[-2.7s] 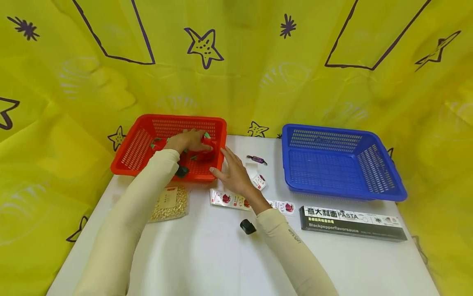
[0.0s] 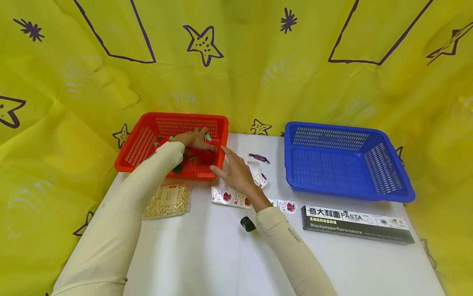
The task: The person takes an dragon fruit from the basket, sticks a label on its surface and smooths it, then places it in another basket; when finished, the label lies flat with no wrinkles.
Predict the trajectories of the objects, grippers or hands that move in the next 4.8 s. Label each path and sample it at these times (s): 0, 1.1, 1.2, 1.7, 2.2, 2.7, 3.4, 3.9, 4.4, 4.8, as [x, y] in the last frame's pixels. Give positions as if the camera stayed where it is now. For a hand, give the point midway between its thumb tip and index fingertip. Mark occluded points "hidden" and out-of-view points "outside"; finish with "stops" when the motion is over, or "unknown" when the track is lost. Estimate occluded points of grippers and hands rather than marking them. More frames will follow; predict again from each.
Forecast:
red dragon fruit with green tips: [202, 144] [201, 140] [199, 136] [210, 160] [226, 223] [232, 218] [231, 216] stops
left hand: [214, 142] [215, 141] [215, 136] [224, 166] [238, 231] [246, 226] [243, 215] [243, 215] [239, 214] [240, 212]
right hand: [219, 156] [220, 157] [221, 157] [227, 158] [237, 153] [255, 170] [279, 198] [278, 201] [281, 202] [281, 206]

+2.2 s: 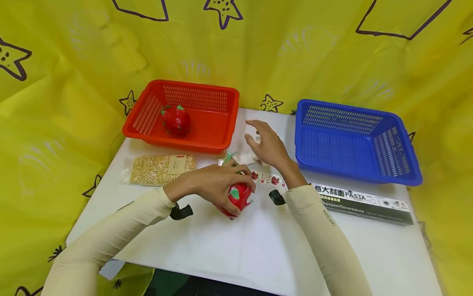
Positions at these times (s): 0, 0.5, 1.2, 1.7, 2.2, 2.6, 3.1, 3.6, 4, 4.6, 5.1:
red dragon fruit with green tips: [236, 197] [240, 193] [240, 191] [240, 187] [239, 188] [240, 187] [246, 187] stops
white and red sticker label: hidden hidden hidden hidden hidden hidden [266, 188] [244, 194] stops
left hand: [248, 204] [254, 201] [251, 190] [252, 190] [248, 189] [249, 187] [250, 179] [246, 175] [247, 181] stops
right hand: [249, 129] [266, 147] [287, 177] [286, 180] [289, 181] [289, 185] [272, 184] [249, 188] [250, 181] [255, 188] [254, 192]

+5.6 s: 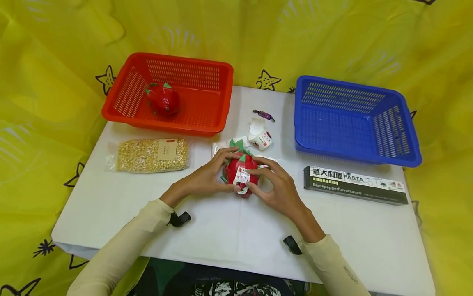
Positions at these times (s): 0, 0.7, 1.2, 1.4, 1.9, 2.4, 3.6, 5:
red dragon fruit with green tips: [242, 173] [242, 172] [242, 174] [241, 174] [240, 172] [258, 163] [337, 119] [322, 123]
white and red sticker label: [242, 179] [242, 179] [242, 179] [242, 179] [242, 179] [261, 170] [340, 123] [328, 131]
left hand: [244, 173] [242, 169] [238, 162] [234, 158] [231, 161] [241, 149] [302, 127] [301, 128]
right hand: [251, 180] [250, 182] [246, 172] [242, 169] [240, 166] [259, 155] [340, 108] [318, 120]

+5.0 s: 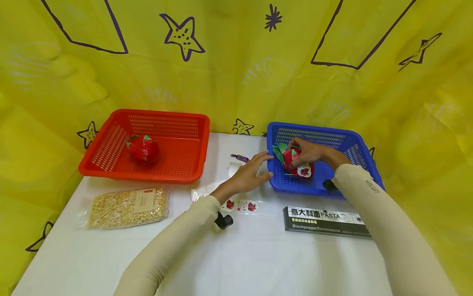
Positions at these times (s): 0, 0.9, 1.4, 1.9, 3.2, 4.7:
red dragon fruit with green tips: [143, 150] [143, 150] [143, 150] [143, 150] [145, 150] [156, 139]
left hand: [277, 165] [267, 161] [229, 133] [187, 124] [157, 134] [171, 131]
right hand: [293, 157] [298, 152] [295, 139] [247, 137] [202, 149] [202, 150]

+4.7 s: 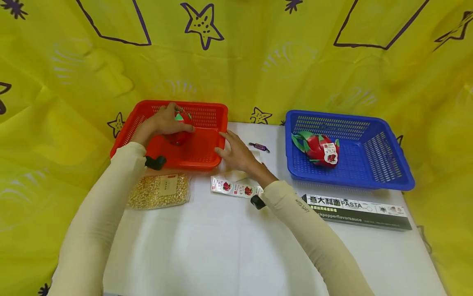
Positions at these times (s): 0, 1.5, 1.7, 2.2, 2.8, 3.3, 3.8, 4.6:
red dragon fruit with green tips: [178, 128] [225, 202] [227, 200] [228, 198] [230, 190] [231, 187] [235, 184] [234, 184]
white and red sticker label: [264, 193] [264, 193] [264, 193] [260, 190] [256, 187] [256, 190] [256, 189] [243, 195]
left hand: [191, 121] [239, 201] [241, 199] [240, 193] [240, 183] stops
right hand: [220, 140] [228, 141] [230, 143] [254, 178] [260, 187] [262, 188] [266, 191] [250, 189]

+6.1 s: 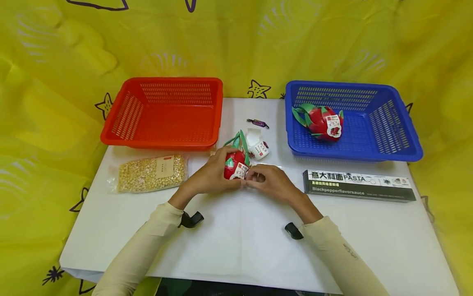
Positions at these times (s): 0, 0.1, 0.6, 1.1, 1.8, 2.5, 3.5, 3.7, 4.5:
red dragon fruit with green tips: [236, 164] [236, 165] [235, 166] [235, 167] [234, 167] [233, 166] [231, 169] [232, 170] [306, 132]
left hand: [243, 166] [242, 166] [242, 166] [242, 159] [244, 159] [241, 168] [226, 159] [227, 159] [279, 140]
right hand: [249, 184] [250, 183] [255, 181] [250, 173] [251, 176] [252, 178] [232, 161] [233, 160] [307, 121]

